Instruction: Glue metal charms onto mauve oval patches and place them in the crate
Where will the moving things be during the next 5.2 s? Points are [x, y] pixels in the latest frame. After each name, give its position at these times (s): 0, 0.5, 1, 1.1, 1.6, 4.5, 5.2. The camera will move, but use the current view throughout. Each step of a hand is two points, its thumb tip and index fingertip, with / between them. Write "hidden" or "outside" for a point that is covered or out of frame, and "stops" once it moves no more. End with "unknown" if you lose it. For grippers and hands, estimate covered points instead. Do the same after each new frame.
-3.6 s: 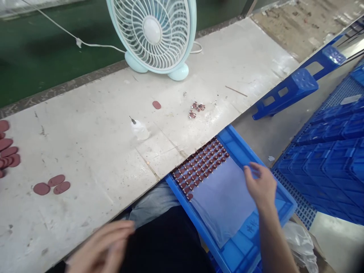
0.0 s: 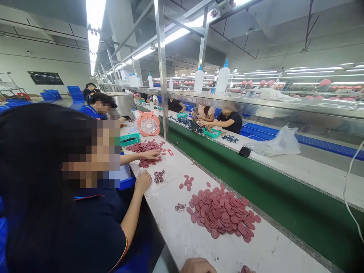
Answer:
left hand: outside/[220, 266] [189, 209]/[191, 201] [216, 255]/[218, 251] outside [234, 247]/[235, 225] outside outside

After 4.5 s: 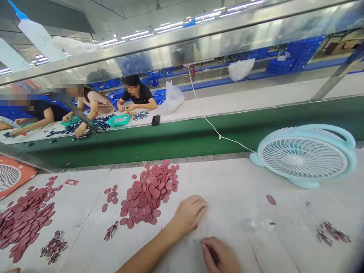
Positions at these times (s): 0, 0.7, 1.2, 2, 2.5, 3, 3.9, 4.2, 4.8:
clear glue bottle: [260, 224] [263, 224] [249, 255] [228, 253] [235, 265] [233, 268] outside [251, 237] [245, 217]
mauve oval patch: hidden hidden [213, 254] [213, 267] [208, 261] [207, 262] [209, 263] [207, 261] [195, 256]
left hand: [203, 208]/[208, 206] [195, 212]/[197, 209] [209, 251]/[212, 245] [214, 271]/[214, 261] [206, 262]/[209, 251] [205, 265]/[210, 253] [207, 264]/[210, 253] [204, 264]/[206, 252] [192, 258]/[195, 248]

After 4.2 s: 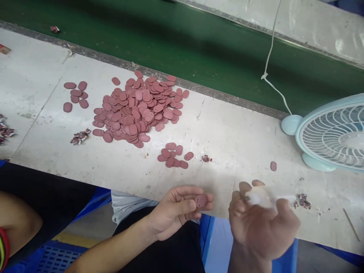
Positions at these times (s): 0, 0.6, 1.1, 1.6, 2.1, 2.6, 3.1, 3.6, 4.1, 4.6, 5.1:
clear glue bottle: [270, 199] [246, 171] stops
mauve oval patch: [201, 200] [186, 191] [177, 184] [187, 192] [195, 198] [200, 199] [200, 197] [202, 189] [276, 241] [213, 230] [214, 221]
metal charm: [206, 159] [206, 159] [209, 165] [203, 201] [198, 196] [201, 195] [201, 194] [203, 188] [273, 237] [212, 228] [213, 220]
mauve oval patch: hidden hidden hidden hidden hidden hidden hidden hidden hidden [204, 160] [202, 176]
left hand: [198, 203]/[202, 192] [183, 192]/[187, 184] [175, 186]/[179, 177] [186, 197]/[187, 185] [193, 201]/[190, 198] [197, 201]/[197, 206] [196, 198]/[196, 203] [189, 191]/[193, 188] [199, 158]/[197, 152] [207, 167]/[202, 156] [205, 182]/[201, 171]
right hand: [275, 196]/[258, 186] [215, 168]/[216, 171] [210, 167]/[206, 163] [206, 202]/[203, 195] [202, 201]/[196, 189] [205, 201]/[200, 194] [206, 199]/[201, 193] [209, 197]/[207, 187] [280, 247]/[281, 239] [214, 229]/[213, 227] [213, 221]/[215, 219]

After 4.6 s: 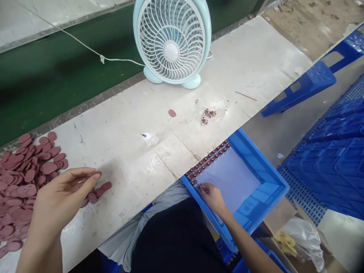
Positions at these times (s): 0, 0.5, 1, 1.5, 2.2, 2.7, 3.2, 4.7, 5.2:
mauve oval patch: [200, 188] [198, 181] [198, 181] [200, 180] hidden hidden hidden hidden hidden
metal charm: [200, 187] [198, 180] [198, 180] [200, 180] hidden hidden hidden hidden hidden
mauve oval patch: [96, 174] [100, 188] [101, 188] [96, 197] [93, 231] [114, 209] [112, 207] [117, 202] [116, 202]
left hand: [102, 176]/[95, 171] [106, 190]/[99, 185] [107, 192]/[101, 187] [95, 200]/[95, 192] [82, 238]/[93, 220] [106, 213]/[111, 201] [106, 210]/[110, 199] [112, 204]/[114, 195] [111, 205]/[114, 195]
right hand: [199, 187]/[200, 186] [197, 182]/[198, 179] [196, 181]/[197, 178] [201, 177]/[203, 177] [194, 178]/[199, 183] [197, 183]/[199, 180] [197, 183]/[199, 180] [194, 189]/[195, 186] [196, 190]/[197, 186]

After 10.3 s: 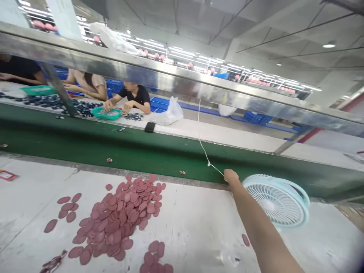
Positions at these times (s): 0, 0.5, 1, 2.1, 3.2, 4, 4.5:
clear glue bottle: [229, 259] [229, 259] [229, 259] [229, 259] [221, 258] outside outside
metal charm: [183, 172] [183, 172] [171, 166] [185, 233] [199, 252] stops
right hand: [219, 173]/[222, 170] [189, 170]/[190, 167] [169, 169]/[170, 165] [183, 233]/[183, 236] [227, 256]/[220, 255] outside outside

